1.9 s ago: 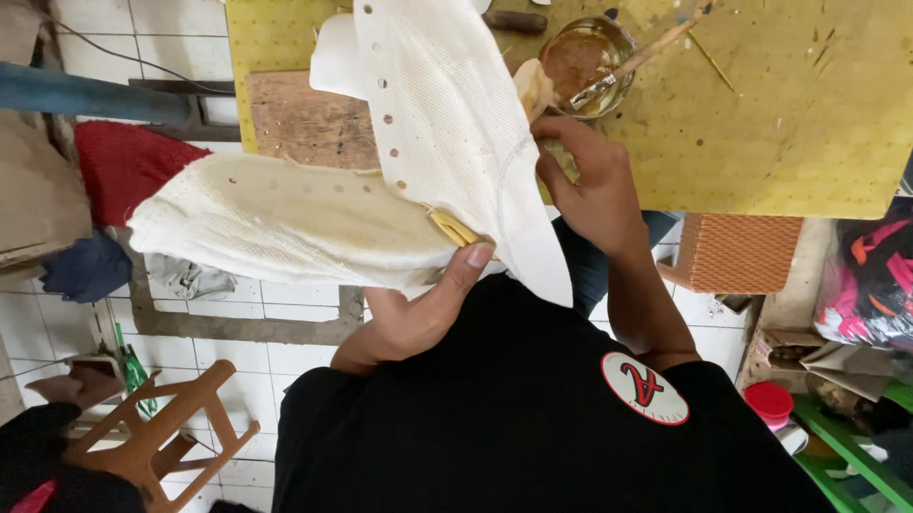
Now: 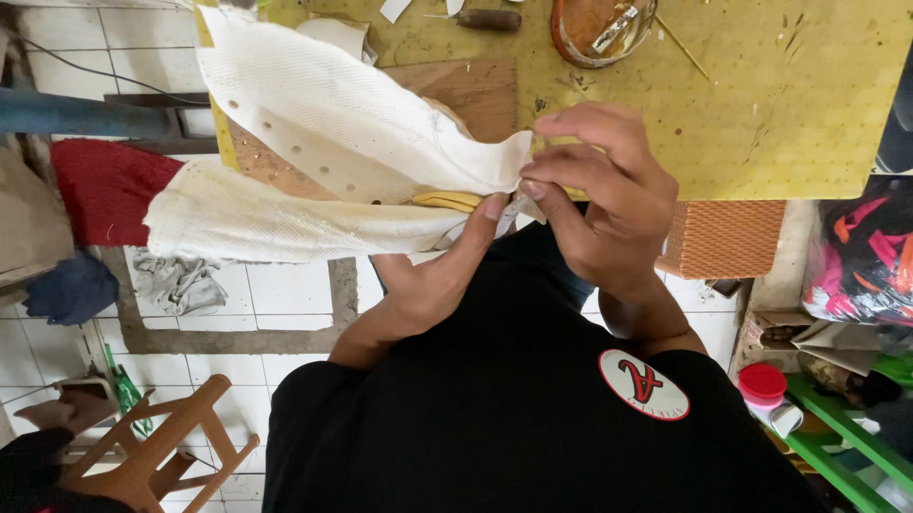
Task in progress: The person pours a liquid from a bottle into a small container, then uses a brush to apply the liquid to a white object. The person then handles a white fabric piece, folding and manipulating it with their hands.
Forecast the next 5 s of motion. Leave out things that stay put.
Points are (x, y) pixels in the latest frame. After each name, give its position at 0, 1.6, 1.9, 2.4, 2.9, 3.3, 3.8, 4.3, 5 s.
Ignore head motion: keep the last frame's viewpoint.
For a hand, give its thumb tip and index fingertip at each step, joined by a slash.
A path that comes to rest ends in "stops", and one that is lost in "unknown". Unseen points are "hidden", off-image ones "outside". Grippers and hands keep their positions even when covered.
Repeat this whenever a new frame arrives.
white fabric shoe upper with eyelets: (374, 164) (464, 163) (472, 162) (470, 162) (489, 167) (489, 166) (486, 163) (486, 165) (478, 162)
left hand: (401, 232)/(496, 203) (538, 241)/(530, 218) (536, 236)/(517, 198) (528, 233)/(508, 204) (528, 230)/(508, 212) (523, 231)/(505, 211) (522, 234)/(503, 215) (520, 233)/(499, 214) (514, 232)/(489, 223)
right hand: (527, 177)/(530, 178) (538, 224)/(604, 159) (551, 208)/(581, 162) (529, 224)/(581, 156) (544, 208)/(587, 125) (556, 185)/(573, 164) (538, 194)/(622, 82) (556, 172)/(612, 67) (547, 154)/(603, 81)

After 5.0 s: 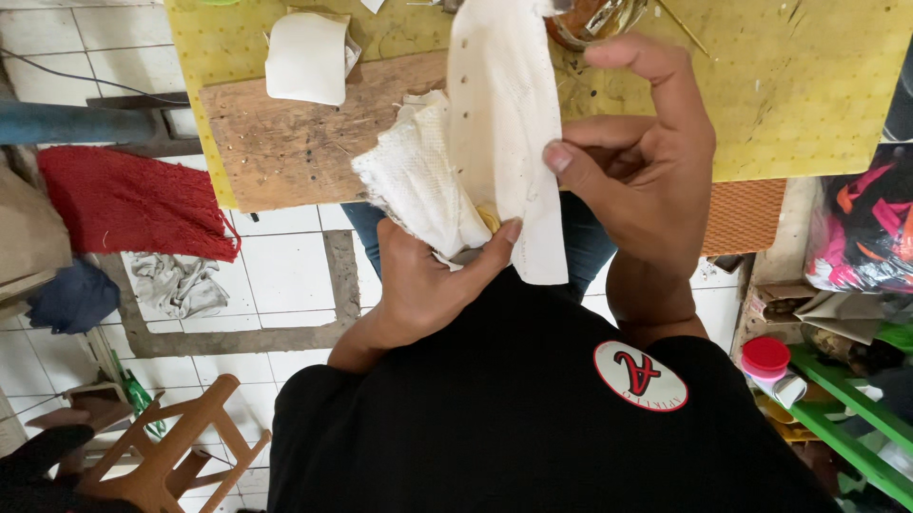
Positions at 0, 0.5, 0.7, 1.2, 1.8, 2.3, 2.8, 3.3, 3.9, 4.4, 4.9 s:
white fabric shoe upper with eyelets: (475, 164) (472, 163) (466, 161) (463, 161) (479, 161) (471, 155) (467, 157) (460, 153) (457, 150) stops
left hand: (516, 233)/(489, 225) (513, 230)/(489, 216) (508, 228)/(481, 211) (510, 226)/(486, 206) (514, 228)/(488, 217) (510, 224)/(484, 202) (508, 221)/(482, 196) (510, 215)/(483, 193) (511, 207)/(483, 180) (513, 208)/(484, 183) (513, 202)/(478, 166)
right hand: (547, 153)/(605, 73) (571, 164)/(592, 73) (553, 177)/(609, 111) (526, 197)/(562, 123) (546, 180)/(564, 89) (534, 184)/(580, 86) (536, 192)/(542, 169) (520, 208)/(559, 102) (522, 223)/(561, 104) (533, 208)/(532, 195) (532, 221)/(562, 121)

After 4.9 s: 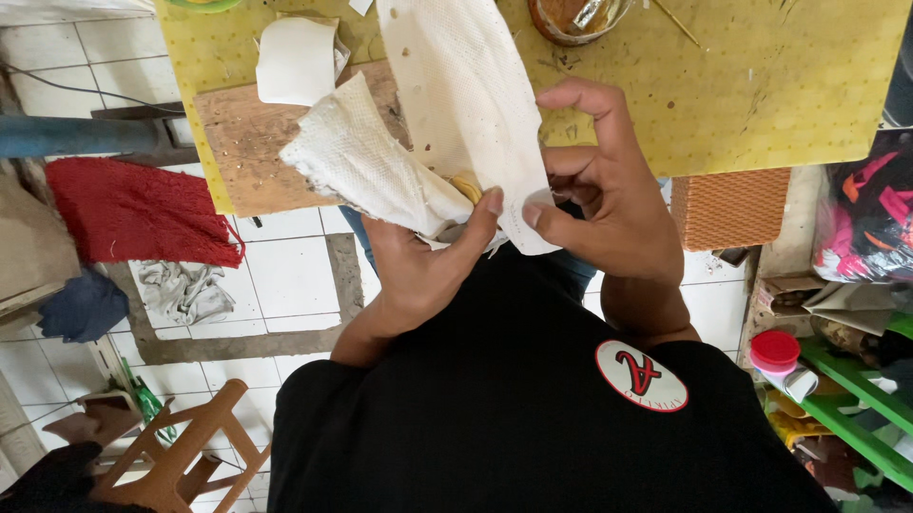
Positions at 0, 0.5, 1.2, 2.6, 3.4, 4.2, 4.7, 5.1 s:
white fabric shoe upper with eyelets: (439, 145) (435, 145) (427, 142) (420, 145) (401, 136) (402, 151) (371, 169) (362, 188)
left hand: (498, 199)/(462, 164) (501, 197)/(448, 156) (495, 192)/(448, 153) (492, 188)/(437, 145) (478, 175)/(414, 137) (503, 245)/(495, 177) (480, 195)/(459, 169) (492, 205)/(469, 169)
right hand: (518, 217)/(543, 116) (509, 205)/(533, 153) (523, 216)/(547, 148) (528, 212)/(547, 140) (528, 201)/(546, 134) (547, 199)/(563, 197) (579, 203)/(565, 197) (521, 175)/(523, 176)

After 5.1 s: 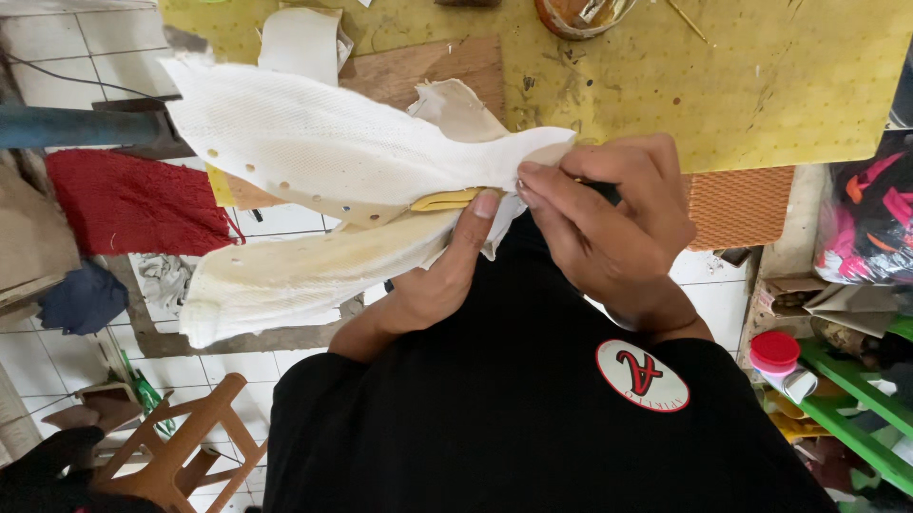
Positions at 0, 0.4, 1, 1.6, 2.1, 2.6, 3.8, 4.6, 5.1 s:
white fabric shoe upper with eyelets: (364, 185) (371, 193) (354, 172) (354, 186) (366, 158) (373, 159) (381, 160) stops
left hand: (494, 204)/(471, 168) (501, 204)/(486, 181) (472, 187)/(440, 163) (482, 186)/(466, 173) (482, 178)/(457, 167) (463, 192)/(476, 167) (484, 199)/(511, 185) stops
right hand: (525, 174)/(526, 175) (546, 159)/(529, 175) (573, 202)/(571, 197) (523, 151)/(517, 154) (595, 175)/(594, 196) (534, 207)/(586, 147) (558, 168)/(598, 109) (557, 177)/(602, 113) (552, 177)/(593, 119)

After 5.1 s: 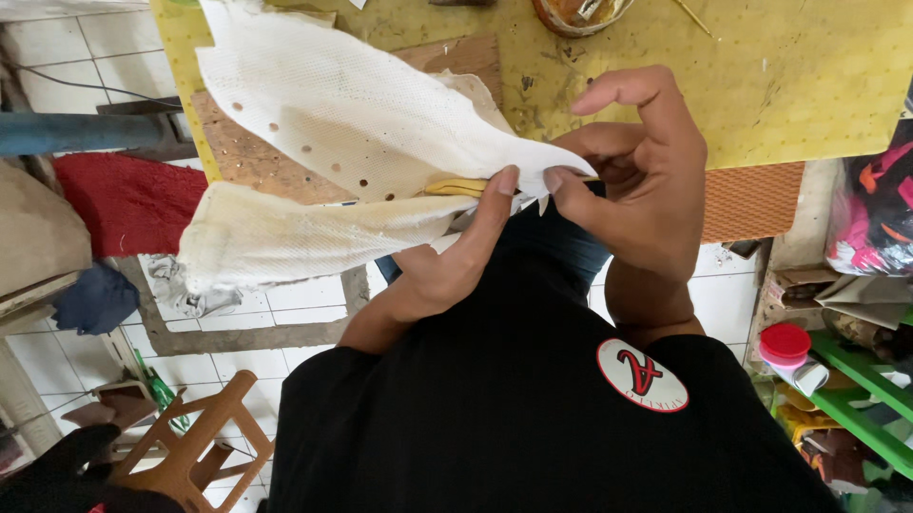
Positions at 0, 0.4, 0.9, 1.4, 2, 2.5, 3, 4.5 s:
white fabric shoe upper with eyelets: (377, 160) (377, 156) (377, 157) (396, 143) (374, 141) (373, 146) (378, 148) (475, 140)
left hand: (478, 197)/(506, 186) (469, 201)/(512, 184) (478, 194)/(509, 180) (525, 201)/(511, 164) (505, 181)/(468, 162) (508, 191)/(456, 157) (506, 200)/(474, 159) (462, 198)/(446, 147)
right hand: (543, 179)/(584, 119) (560, 167)/(594, 132) (531, 163)/(538, 177) (595, 151)/(576, 161) (551, 200)/(644, 142) (554, 177)/(636, 143) (569, 176)/(602, 159) (536, 168)/(591, 142)

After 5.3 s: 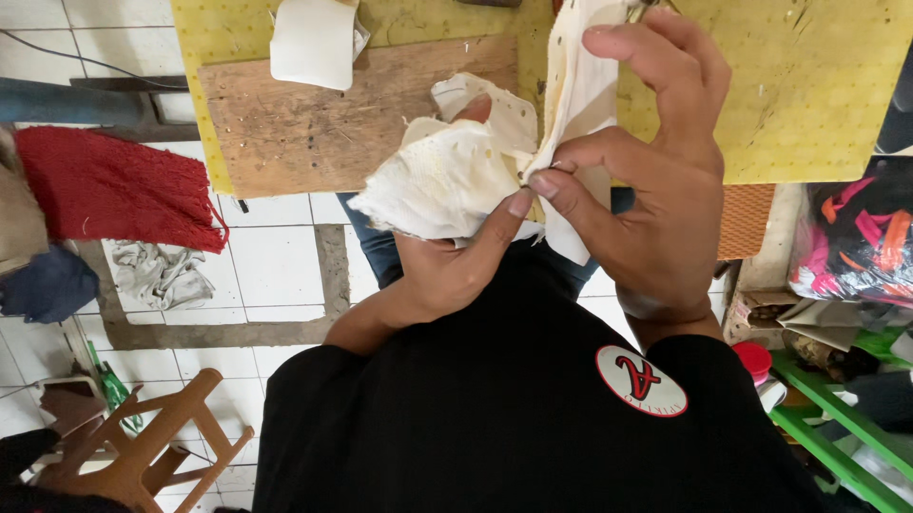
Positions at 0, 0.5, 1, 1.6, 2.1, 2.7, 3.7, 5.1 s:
white fabric shoe upper with eyelets: (502, 160) (489, 141) (492, 150) (478, 151) (455, 129) (434, 136) (361, 201) (373, 301)
left hand: (528, 200)/(474, 120) (519, 193)/(471, 117) (501, 176)/(452, 126) (481, 165)/(423, 116) (456, 148)/(399, 100) (464, 153)/(408, 119) (371, 217)/(281, 174) (396, 317)/(305, 305)
right hand: (533, 168)/(551, 180) (530, 171)/(530, 185) (563, 163)/(574, 190) (706, 153)/(732, 122) (627, 148)/(649, 137) (480, 177)/(483, 169) (520, 276)/(546, 287) (411, 314)/(415, 305)

